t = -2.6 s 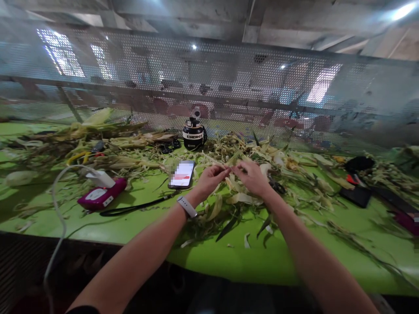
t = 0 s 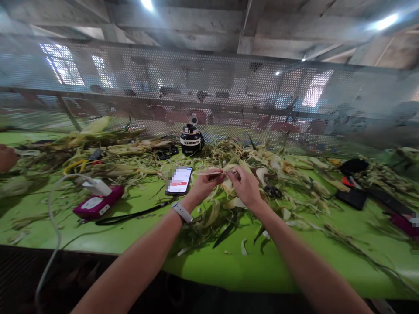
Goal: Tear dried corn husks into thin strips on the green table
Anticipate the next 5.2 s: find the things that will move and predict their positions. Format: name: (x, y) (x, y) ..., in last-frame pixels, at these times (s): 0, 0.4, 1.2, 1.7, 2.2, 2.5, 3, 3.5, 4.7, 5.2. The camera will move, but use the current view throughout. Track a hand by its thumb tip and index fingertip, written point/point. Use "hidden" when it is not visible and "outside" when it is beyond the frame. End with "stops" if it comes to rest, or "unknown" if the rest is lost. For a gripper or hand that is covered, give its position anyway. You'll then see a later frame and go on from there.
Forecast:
right hand: (227, 173)/(230, 175) (225, 179)/(226, 181) (228, 176)/(229, 177) (229, 173)/(228, 176) (229, 170)/(231, 175) (228, 171)/(230, 181) (230, 175)/(231, 179) (220, 184)/(219, 188) (231, 170)/(232, 174) (232, 169)/(236, 167)

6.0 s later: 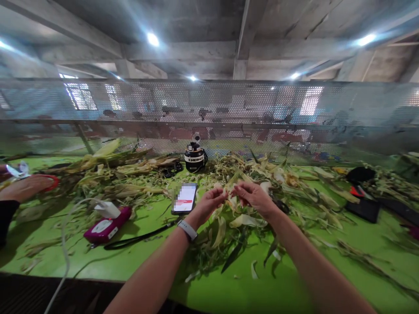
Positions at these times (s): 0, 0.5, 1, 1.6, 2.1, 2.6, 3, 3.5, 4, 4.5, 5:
pale corn husk strips: (228, 191) (229, 192) (229, 192) (231, 192) (232, 194) (242, 205) (240, 207) (231, 192) (233, 192) (227, 192) (227, 190)
left hand: (230, 196)/(227, 195) (231, 197)/(227, 196) (232, 197)/(226, 196) (236, 200)/(235, 203) (239, 206)/(236, 210) (246, 218)/(242, 224) (246, 213)/(240, 222) (234, 195)/(231, 200) (233, 196)/(229, 199) (228, 190)/(223, 193) (226, 188)/(224, 189)
right hand: (234, 188)/(231, 194) (232, 193)/(229, 190) (234, 193)/(231, 187) (232, 194)/(233, 194) (233, 192)/(231, 195) (238, 183)/(236, 185) (236, 185)/(234, 185) (234, 188)/(232, 191) (236, 182)/(240, 192) (231, 192)/(237, 200) (235, 190)/(238, 195)

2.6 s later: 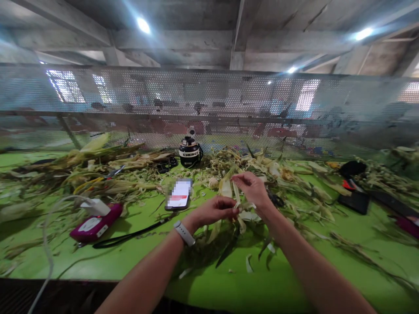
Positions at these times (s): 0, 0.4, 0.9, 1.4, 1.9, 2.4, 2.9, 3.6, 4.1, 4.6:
pale corn husk strips: (237, 200) (235, 202) (226, 187) (229, 186) (223, 187) (222, 185) (221, 182) (220, 186) (216, 186) (227, 189)
left hand: (241, 213)/(238, 218) (241, 208)/(235, 217) (230, 190)/(226, 195) (228, 190)/(224, 194) (224, 185)/(218, 188) (221, 183)/(219, 184) (225, 185)/(225, 182) (224, 184)/(224, 183) (220, 181)/(219, 178) (232, 190)/(230, 195)
right hand: (233, 178)/(231, 179) (231, 179)/(230, 180) (229, 183)/(228, 186) (232, 177)/(236, 187) (227, 187)/(232, 195) (231, 185)/(234, 190) (221, 194)/(221, 198) (218, 199)/(222, 203) (216, 207)/(216, 211) (228, 179)/(229, 189)

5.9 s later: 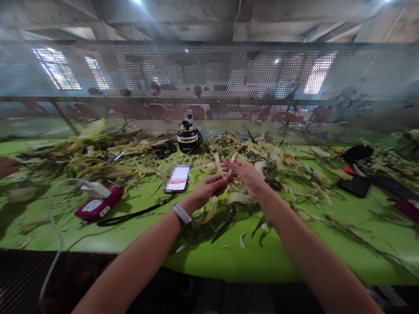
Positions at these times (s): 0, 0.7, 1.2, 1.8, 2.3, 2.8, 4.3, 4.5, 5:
pale corn husk strips: (228, 171) (224, 168) (216, 168) (218, 169) (218, 169) (218, 170) (215, 170) (214, 168) (213, 167)
left hand: (231, 179)/(232, 185) (223, 170)/(226, 175) (219, 168)/(217, 171) (219, 169)/(219, 170) (219, 171)/(217, 169) (219, 170)/(219, 167) (217, 167)/(214, 167) (212, 163)/(212, 164) (216, 166)/(213, 163)
right hand: (224, 162)/(223, 167) (228, 160)/(229, 171) (219, 171)/(228, 181) (220, 175)/(215, 172) (222, 171)/(220, 172) (222, 173)/(221, 173) (225, 163)/(228, 176) (229, 158)/(227, 174) (213, 180)/(214, 183)

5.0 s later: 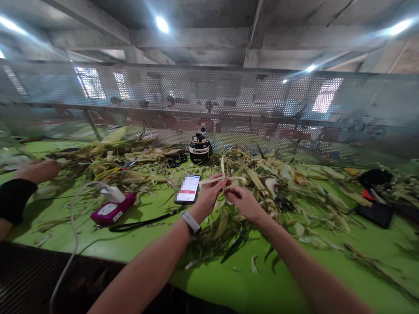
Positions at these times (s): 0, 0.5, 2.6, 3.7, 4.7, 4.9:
pale corn husk strips: (225, 181) (227, 182) (234, 182) stops
left hand: (229, 180)/(226, 177) (228, 180)/(226, 178) (235, 187)/(234, 182) (235, 192)/(236, 190) (233, 188)/(231, 186) (234, 187)/(232, 186)
right hand: (225, 194)/(225, 197) (239, 177)/(239, 187) (238, 183)/(241, 191) (237, 184)/(236, 187) (234, 183)/(237, 186) (233, 184)/(237, 187)

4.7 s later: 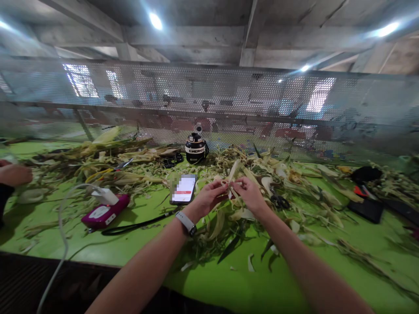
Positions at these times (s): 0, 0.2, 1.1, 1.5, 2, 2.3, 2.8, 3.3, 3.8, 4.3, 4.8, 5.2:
left hand: (229, 187)/(227, 185) (230, 186)/(228, 185) (225, 182)/(221, 185) (225, 182)/(222, 185) (226, 184)/(223, 186) (230, 187)/(227, 189) (235, 190)/(233, 192) (236, 191)/(232, 190) (231, 188)/(229, 189) (234, 190)/(232, 190) stops

